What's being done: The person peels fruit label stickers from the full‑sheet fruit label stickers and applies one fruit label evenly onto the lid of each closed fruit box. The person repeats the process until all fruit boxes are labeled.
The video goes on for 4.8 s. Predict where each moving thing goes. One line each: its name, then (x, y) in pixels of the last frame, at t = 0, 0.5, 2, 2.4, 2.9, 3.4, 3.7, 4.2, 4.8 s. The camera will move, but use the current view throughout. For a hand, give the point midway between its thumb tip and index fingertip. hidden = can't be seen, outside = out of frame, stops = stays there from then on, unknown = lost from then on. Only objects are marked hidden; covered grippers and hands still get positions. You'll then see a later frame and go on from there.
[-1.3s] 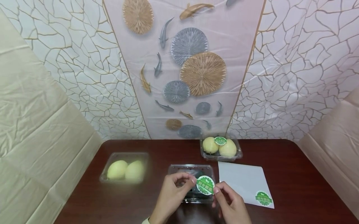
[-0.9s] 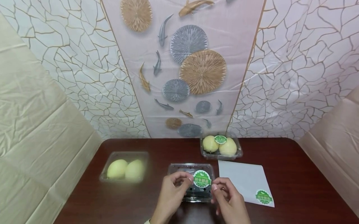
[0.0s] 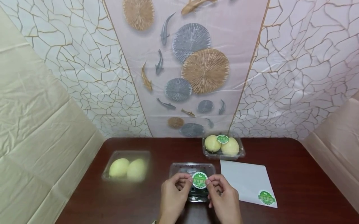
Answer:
round green fruit label sticker: (200, 180) (198, 178) (193, 173) stops
left hand: (196, 177) (194, 176) (191, 170) stops
right hand: (210, 180) (207, 178) (202, 173) stops

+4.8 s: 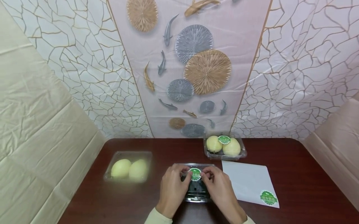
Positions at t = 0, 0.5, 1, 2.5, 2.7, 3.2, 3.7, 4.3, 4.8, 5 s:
left hand: (193, 170) (193, 169) (192, 168) (192, 178) (197, 184) (200, 183) (193, 175) (182, 173) (185, 179) (187, 181)
right hand: (205, 173) (209, 172) (207, 168) (206, 177) (202, 180) (200, 177) (210, 171) (219, 171) (216, 181) (214, 184)

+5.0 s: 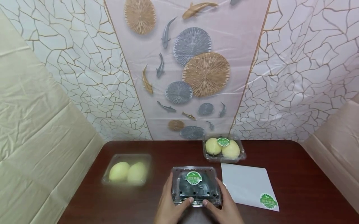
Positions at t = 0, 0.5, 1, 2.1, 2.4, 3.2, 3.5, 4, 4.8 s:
round green fruit label sticker: (194, 178) (194, 178) (191, 176) (186, 169) (185, 167) (183, 162) (183, 161) (182, 157) (183, 151)
clear plastic box of dark avocados: (195, 185) (194, 186) (192, 184) (188, 176) (187, 175) (185, 170) (185, 168) (184, 164) (183, 158)
left hand: (185, 184) (185, 187) (182, 186) (178, 178) (177, 177) (176, 172) (176, 170) (174, 167) (172, 162)
right hand: (213, 187) (213, 187) (210, 186) (205, 177) (204, 175) (202, 170) stops

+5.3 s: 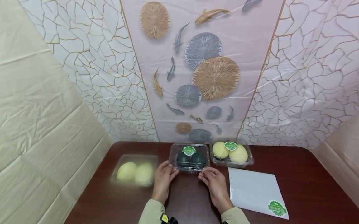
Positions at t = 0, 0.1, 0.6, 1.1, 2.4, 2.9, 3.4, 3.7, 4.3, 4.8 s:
round green fruit label sticker: (189, 151) (189, 150) (190, 147) (190, 144) stops
clear plastic box of dark avocados: (190, 157) (189, 157) (191, 154) (191, 151) stops
left hand: (174, 162) (175, 163) (176, 161) (177, 158) (176, 158) (177, 157) (178, 157) (178, 156) (181, 161) (180, 162)
right hand: (208, 168) (208, 167) (207, 164) (207, 162) (208, 161) (208, 160) (208, 160) (209, 160) (209, 164) (202, 170)

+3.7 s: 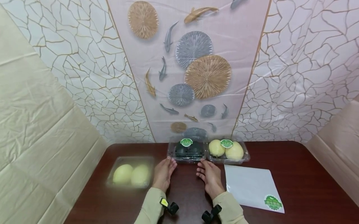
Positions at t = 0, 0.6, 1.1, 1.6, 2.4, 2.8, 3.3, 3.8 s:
left hand: (174, 156) (177, 160) (175, 162) (168, 164) (158, 171) (148, 171) (139, 168) (137, 169)
right hand: (204, 159) (205, 163) (198, 169) (189, 173) (168, 179) (160, 180) (154, 176) (153, 175)

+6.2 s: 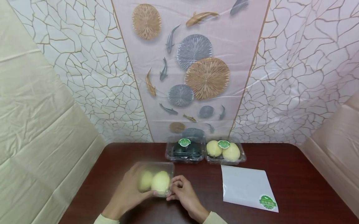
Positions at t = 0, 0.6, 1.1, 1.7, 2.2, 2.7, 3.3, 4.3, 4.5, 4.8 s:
clear plastic box of yellow pears: (152, 179) (156, 180) (165, 180) (169, 181) (173, 182) (178, 183) (181, 182) (187, 182) stops
left hand: (160, 178) (162, 179) (166, 180) (159, 173) (156, 178) (160, 180) (164, 180) (170, 180) stops
right hand: (173, 182) (178, 183) (187, 184) (193, 184) (197, 184) (203, 185) (207, 184) (213, 185) stops

